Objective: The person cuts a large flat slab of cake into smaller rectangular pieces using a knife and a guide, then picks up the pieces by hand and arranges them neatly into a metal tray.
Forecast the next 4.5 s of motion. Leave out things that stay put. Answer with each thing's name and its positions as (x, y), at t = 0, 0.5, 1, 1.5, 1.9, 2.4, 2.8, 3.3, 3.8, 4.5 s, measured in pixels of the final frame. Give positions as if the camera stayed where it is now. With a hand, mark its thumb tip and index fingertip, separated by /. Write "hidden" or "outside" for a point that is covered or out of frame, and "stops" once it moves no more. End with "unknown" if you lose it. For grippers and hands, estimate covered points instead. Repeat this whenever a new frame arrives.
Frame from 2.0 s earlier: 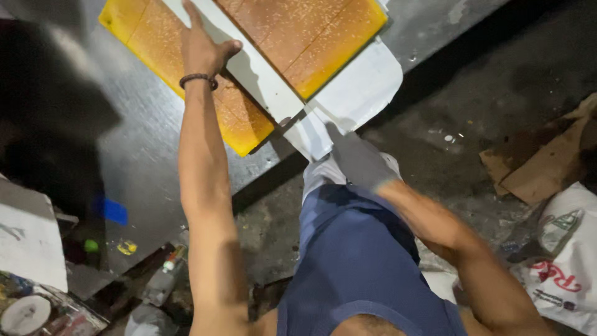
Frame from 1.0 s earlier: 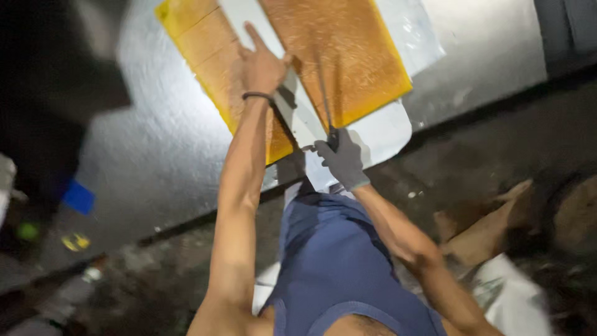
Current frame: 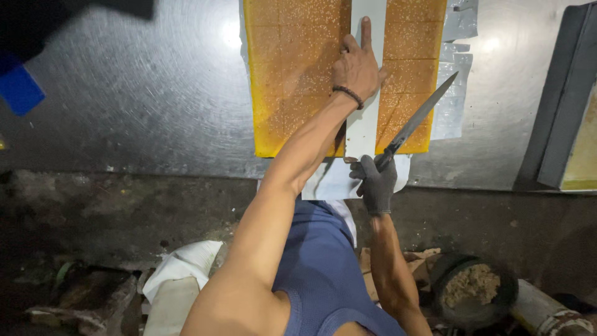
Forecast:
long white cutting guide: (365, 70) (368, 77) (373, 82) (351, 90) (345, 69) (347, 65) (347, 65) (348, 61) (344, 68) (334, 85)
long knife with black handle: (417, 117) (422, 118) (421, 116) (399, 74) (373, 18) (378, 19) (382, 30) (384, 35) (375, 80) (363, 142)
left hand: (387, 74)/(359, 18) (387, 73)/(364, 22) (377, 68)/(374, 63) (355, 95)/(348, 35) (347, 95)/(342, 41) (342, 90)/(345, 39) (331, 77)/(349, 34) (330, 71)/(353, 23) (346, 84)/(353, 17) (340, 84)/(350, 26)
right hand: (365, 158)/(371, 161) (368, 158)/(374, 162) (368, 155)/(376, 158) (387, 122)/(400, 99) (365, 63)/(377, 39) (372, 65)/(381, 42) (373, 64)/(383, 40) (368, 82)/(383, 57) (365, 122)/(373, 102) (356, 178)/(362, 158)

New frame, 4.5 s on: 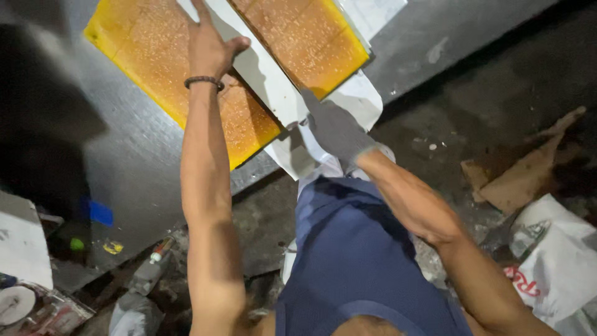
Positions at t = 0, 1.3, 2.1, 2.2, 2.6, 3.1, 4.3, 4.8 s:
long white cutting guide: (243, 51) (240, 51) (257, 37) (261, 27) (262, 22) (261, 19) (273, 29) (263, 28)
long knife with black handle: (294, 84) (356, 155) (341, 31) (341, 26) (334, 15) (323, 21) (328, 13) outside
left hand: (247, 44)/outside (237, 41)/outside (276, 10)/outside (281, 3)/outside outside outside unknown
right hand: (317, 124)/(312, 97) (383, 194)/(379, 173) (324, 109)/(338, 92) (325, 104)/(334, 97) (327, 97)/(334, 91) (319, 97)/(329, 92) (328, 92)/(335, 87) (352, 60)/(354, 21)

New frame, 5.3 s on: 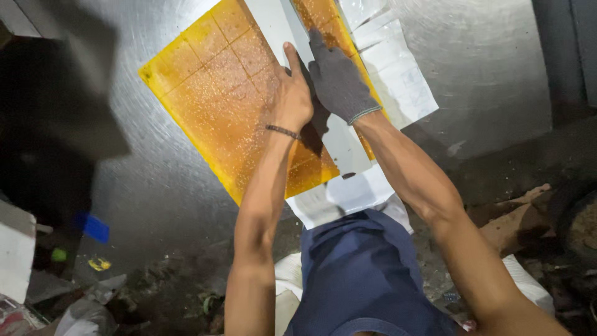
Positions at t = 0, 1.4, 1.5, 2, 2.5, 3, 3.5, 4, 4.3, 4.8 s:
long white cutting guide: (306, 75) (295, 76) (298, 76) (290, 87) (283, 96) (276, 95) (267, 72) (273, 85) (186, 167) (153, 182)
long knife with black handle: (300, 21) (303, 64) (297, 51) (313, 119) (316, 149) (318, 164) (329, 172) (367, 183) (240, 169) (170, 156)
left hand: (295, 92)/(282, 40) (308, 92)/(282, 33) (311, 90)/(284, 31) (313, 95)/(284, 36) (303, 100)/(276, 43) (298, 98)/(272, 44) (293, 83)/(261, 34) (304, 91)/(258, 61) (214, 189)/(173, 184) (176, 195)/(137, 204)
right hand: (314, 65)/(319, 26) (333, 94)/(335, 70) (339, 98)/(339, 78) (359, 151)/(362, 123) (367, 190)/(368, 165) (381, 209)/(380, 184) (386, 226)/(387, 202) (396, 245)/(404, 217) (285, 230)/(271, 205) (260, 212)/(248, 189)

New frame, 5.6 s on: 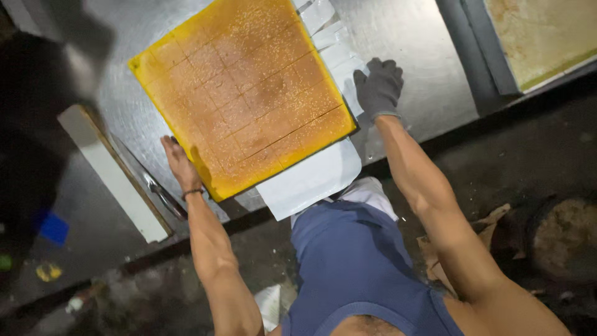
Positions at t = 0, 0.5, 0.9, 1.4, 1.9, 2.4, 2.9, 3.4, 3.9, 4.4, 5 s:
large sesame-topped cake slab: (244, 89) (231, 66) (253, 48) (217, 67) stops
white paper liner: (310, 179) (293, 157) (313, 149) (265, 155) stops
small square cake piece: hidden (210, 164) (221, 162) (207, 174) (195, 173) (191, 170) (246, 143) (391, 87) (396, 80) (399, 84) (417, 76)
small square cake piece: hidden hidden hidden hidden (352, 98) (355, 92) (383, 96) (447, 71) (415, 73) (414, 80) (432, 65)
left hand: (177, 144)/(162, 137) (181, 123)/(164, 112) (205, 110)/(183, 98) (185, 150)/(161, 133) (206, 186)/(176, 166) (207, 177)/(178, 156) (250, 164)/(239, 124) (385, 118)/(381, 67) (393, 114)/(389, 64) (395, 113)/(390, 64) (404, 106)/(399, 61)
right hand: (359, 79)/(375, 67) (361, 55)/(368, 56) (394, 44)/(401, 45) (399, 94)/(405, 92) (364, 96)/(377, 89) (352, 98)/(376, 81) (393, 106)/(398, 80) (442, 89)/(480, 41) (407, 70)/(418, 49) (405, 78)/(408, 62) (454, 45)/(464, 16)

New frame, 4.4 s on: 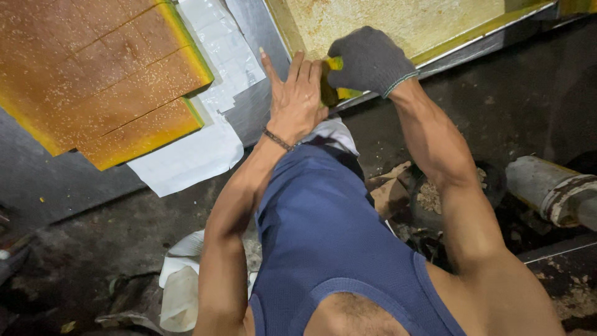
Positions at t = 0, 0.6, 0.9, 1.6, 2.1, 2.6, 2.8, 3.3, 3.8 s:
small square cake piece: (326, 86) (293, 137) stops
small square cake piece: (342, 78) (356, 80) stops
small square cake piece: hidden hidden (219, 114) (174, 153) (128, 189) (315, 112) (357, 67) (345, 71) (336, 97)
small square cake piece: hidden hidden hidden (193, 120) (197, 126) (401, 76) (394, 50) (363, 67) (359, 86)
left hand: (325, 111)/(317, 60) (333, 110)/(325, 63) (263, 140)/(252, 125) (171, 170)/(162, 145) (151, 206)/(120, 177) (313, 138)/(291, 86) (352, 97)/(348, 43) (348, 99)/(336, 50) (323, 109)/(299, 46)
right hand: (333, 77)/(336, 56) (377, 59)/(387, 26) (281, 122)/(283, 98) (219, 129)/(227, 99) (202, 138)/(215, 102) (396, 91)/(419, 55) (393, 56)/(405, 22) (357, 69)/(347, 46) (369, 50)/(368, 9)

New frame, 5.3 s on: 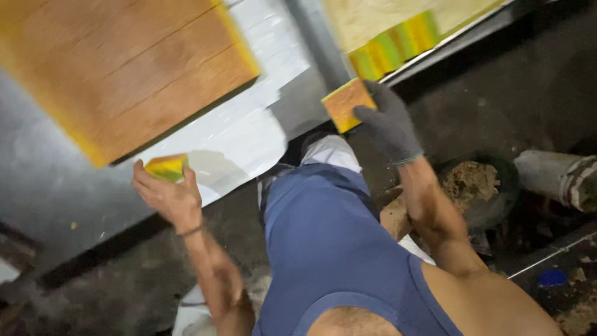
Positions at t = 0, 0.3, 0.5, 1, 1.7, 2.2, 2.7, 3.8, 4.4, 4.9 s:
small square cake piece: (166, 168) (336, 101) (462, 37) (440, 49) (452, 25) (452, 25) (452, 25) hidden hidden hidden
small square cake piece: (348, 105) (497, 36) (477, 23) (437, 45) (473, 11) (473, 11) (473, 11) hidden hidden hidden
small square cake piece: hidden hidden hidden hidden hidden (247, 66) (207, 113) (473, 31) (446, 47) (484, 38)
small square cake piece: hidden hidden hidden hidden hidden hidden (215, 73) (522, 2) (456, 41) (507, 29)
left hand: (193, 164)/(143, 157) (331, 124)/(302, 83) (429, 75)/(439, 14) (424, 77)/(416, 31) (405, 81)/(398, 42) (242, 137)/(227, 134) (192, 132)/(186, 108) (463, 66)/(464, 5) (450, 70)/(434, 25) (474, 71)/(468, 8)
right hand: (360, 110)/(364, 80) (482, 59)/(505, 20) (468, 34)/outside (431, 45)/(421, 25) (489, 23)/outside (243, 63)/(258, 42) (241, 66)/(253, 48) (516, 10)/outside (454, 40)/(444, 22) outside

